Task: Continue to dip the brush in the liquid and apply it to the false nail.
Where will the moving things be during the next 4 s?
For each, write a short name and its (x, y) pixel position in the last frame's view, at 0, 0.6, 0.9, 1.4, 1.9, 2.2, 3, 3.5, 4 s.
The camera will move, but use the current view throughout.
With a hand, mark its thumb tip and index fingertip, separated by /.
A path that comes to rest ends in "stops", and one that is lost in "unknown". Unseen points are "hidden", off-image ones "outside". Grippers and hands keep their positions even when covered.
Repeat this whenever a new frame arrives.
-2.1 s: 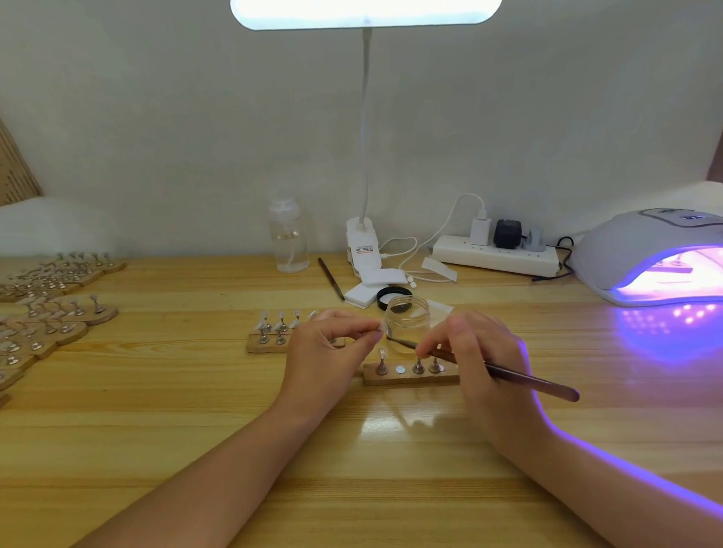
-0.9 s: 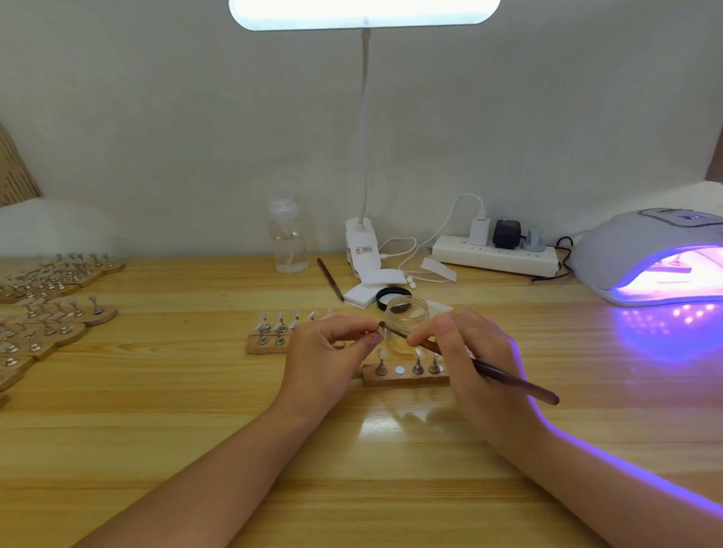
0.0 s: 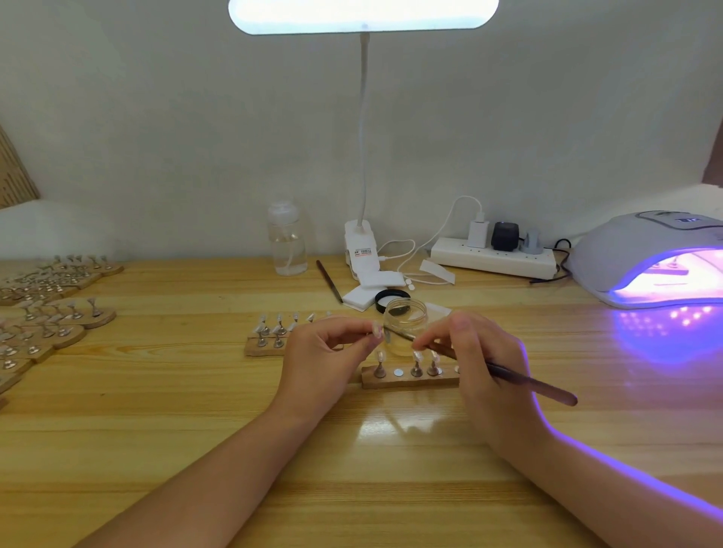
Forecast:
brown nail art brush: (481, 365) (479, 368) (477, 366) (476, 362) (474, 367) (472, 367) (481, 375) (461, 370) (475, 376)
right hand: (454, 311)/(413, 342) (449, 313)/(410, 352) (447, 313)/(406, 349) (448, 311)/(409, 337) (445, 316)/(407, 350) (443, 316)/(406, 347) (446, 319)/(413, 355) (426, 324)/(402, 343) (440, 321)/(411, 354)

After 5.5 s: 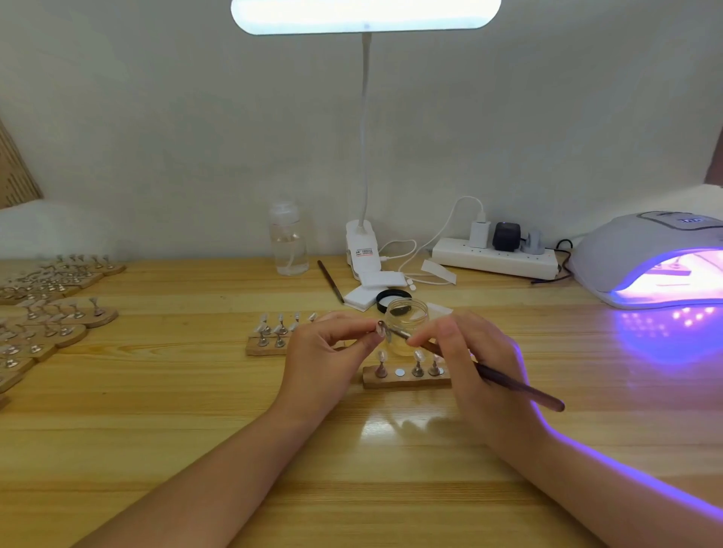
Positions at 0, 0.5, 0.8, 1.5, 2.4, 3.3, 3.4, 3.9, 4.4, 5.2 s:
brown nail art brush: (472, 366) (484, 368) (483, 372) (482, 372) (475, 368) (502, 349) (503, 348) (505, 345) (504, 345) (498, 345)
false nail on metal stand: (376, 332) (374, 331) (373, 331) (373, 331) (377, 329) (401, 339) (408, 354) (407, 362) (400, 364) (400, 365)
left hand: (384, 335)/(391, 325) (387, 334)/(391, 326) (386, 334)/(389, 325) (387, 334)/(395, 326) (384, 333)/(390, 319) (412, 344)/(412, 342) (417, 356)/(417, 354) (418, 368)/(411, 360) (419, 368)/(413, 329) (420, 372)/(412, 338)
right hand: (445, 315)/(408, 341) (458, 313)/(417, 344) (454, 315)/(415, 352) (453, 317)/(416, 352) (445, 318)/(409, 345) (485, 301)/(438, 325) (479, 296)/(438, 324) (487, 296)/(442, 323) (485, 298)/(439, 325) (478, 299)/(435, 327)

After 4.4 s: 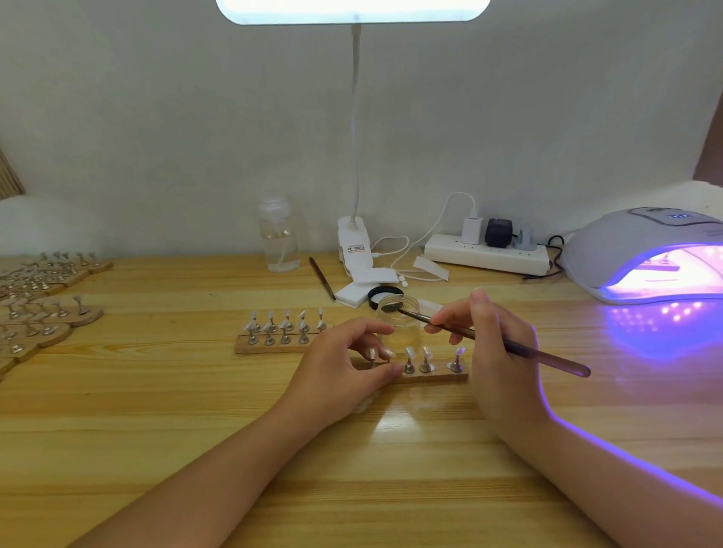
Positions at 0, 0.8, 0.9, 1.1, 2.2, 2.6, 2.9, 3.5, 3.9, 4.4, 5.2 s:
brown nail art brush: (494, 341) (488, 341) (487, 342) (488, 341) (499, 301) (428, 265) (429, 262) (473, 253) (493, 277) (475, 341) (468, 344)
false nail on metal stand: (409, 363) (409, 363) (409, 363) (410, 358) (374, 318) stops
left hand: (409, 365)/(403, 325) (410, 369)/(402, 334) (425, 376)/(407, 337) (429, 371)/(414, 360) (381, 328)/(387, 315) (377, 323)/(384, 312) stops
right hand: (475, 293)/(429, 321) (468, 294)/(425, 323) (468, 294)/(425, 322) (467, 295)/(424, 323) (450, 262)/(453, 276) (375, 269)/(410, 286) (377, 265)/(411, 283) (428, 239)/(457, 271) (452, 236)/(450, 271) (435, 289)/(409, 316) (433, 293)/(404, 314)

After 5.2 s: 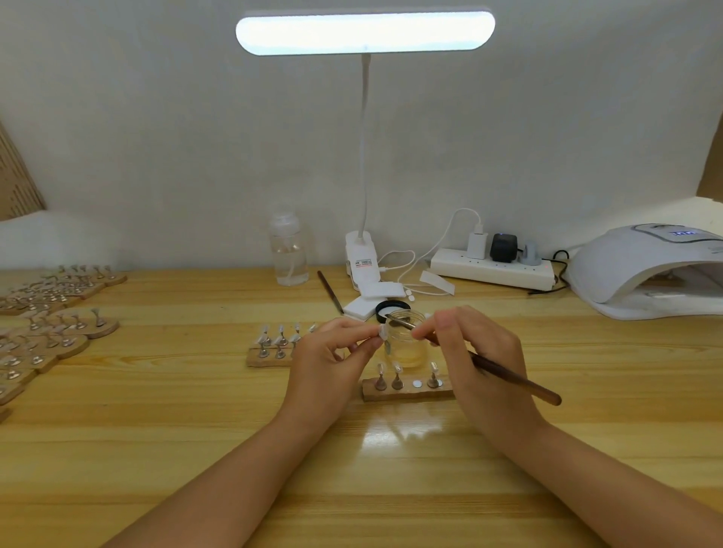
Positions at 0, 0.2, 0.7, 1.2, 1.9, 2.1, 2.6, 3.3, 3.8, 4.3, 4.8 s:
brown nail art brush: (474, 360) (484, 366) (473, 358) (476, 371) (477, 369) (468, 364) (466, 362) (460, 363) (471, 362) (465, 358) (462, 352)
right hand: (440, 311)/(412, 330) (449, 312)/(415, 346) (442, 309)/(409, 331) (441, 318)/(408, 352) (443, 314)/(413, 348) (435, 313)/(407, 345) (431, 311)/(404, 338) (421, 315)/(401, 339) (436, 313)/(409, 345) (434, 311)/(404, 346) (429, 303)/(401, 331)

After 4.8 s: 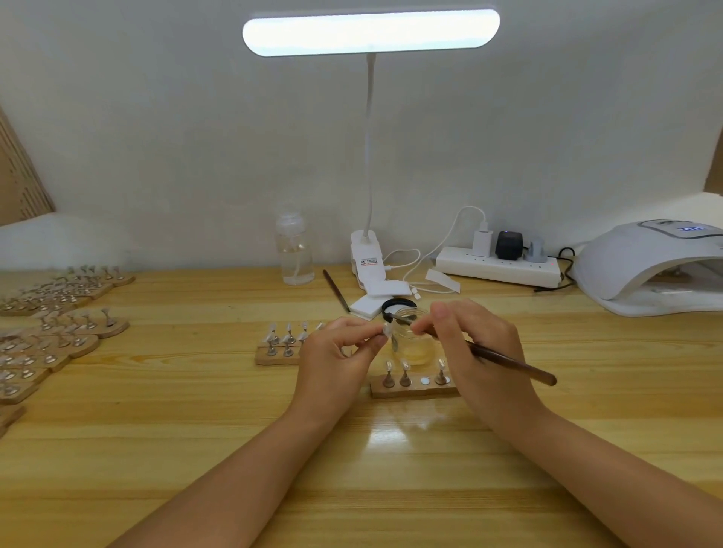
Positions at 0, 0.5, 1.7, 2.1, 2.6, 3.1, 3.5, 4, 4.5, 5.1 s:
brown nail art brush: (471, 348) (483, 350) (479, 352) (487, 329) (482, 333) (487, 331) (483, 332) (485, 324) (489, 322) (493, 322)
left hand: (387, 337)/(394, 322) (387, 337)/(396, 323) (388, 338)/(396, 325) (391, 339)/(398, 324) (394, 341)/(400, 326) (393, 339)/(402, 326) (392, 340)/(402, 329) (393, 342)/(402, 327) (394, 340)/(403, 327) (395, 339)/(396, 337)
right hand: (437, 301)/(409, 328) (447, 300)/(416, 342) (430, 306)/(414, 348) (425, 311)/(420, 323) (425, 308)/(411, 321) (429, 298)/(415, 326) (424, 298)/(411, 320) (439, 298)/(415, 324) (446, 288)/(418, 319) (454, 287)/(423, 317)

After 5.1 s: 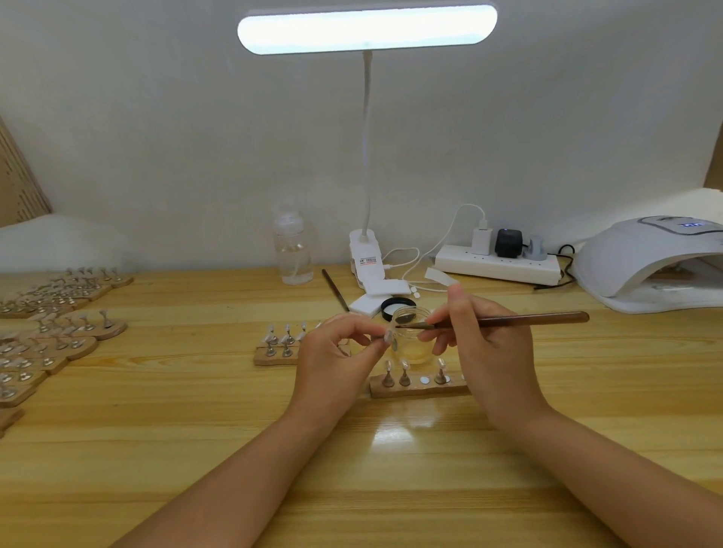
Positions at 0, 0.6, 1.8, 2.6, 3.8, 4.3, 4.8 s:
brown nail art brush: (493, 321) (481, 326) (489, 322) (474, 334) (474, 363) (487, 356) (486, 361)
false nail on metal stand: (389, 337) (391, 337) (391, 332) (395, 333) (422, 373) stops
left hand: (394, 338)/(395, 336) (394, 341)/(395, 338) (394, 339)/(401, 326) (399, 339)/(411, 328) (424, 388)/(410, 351) (421, 387)/(407, 352) (416, 385)/(404, 351)
right hand: (453, 285)/(422, 316) (437, 292)/(410, 320) (448, 289)/(417, 326) (421, 301)/(414, 300) (417, 376)/(421, 355) (428, 371)/(432, 350) (429, 367)/(436, 355)

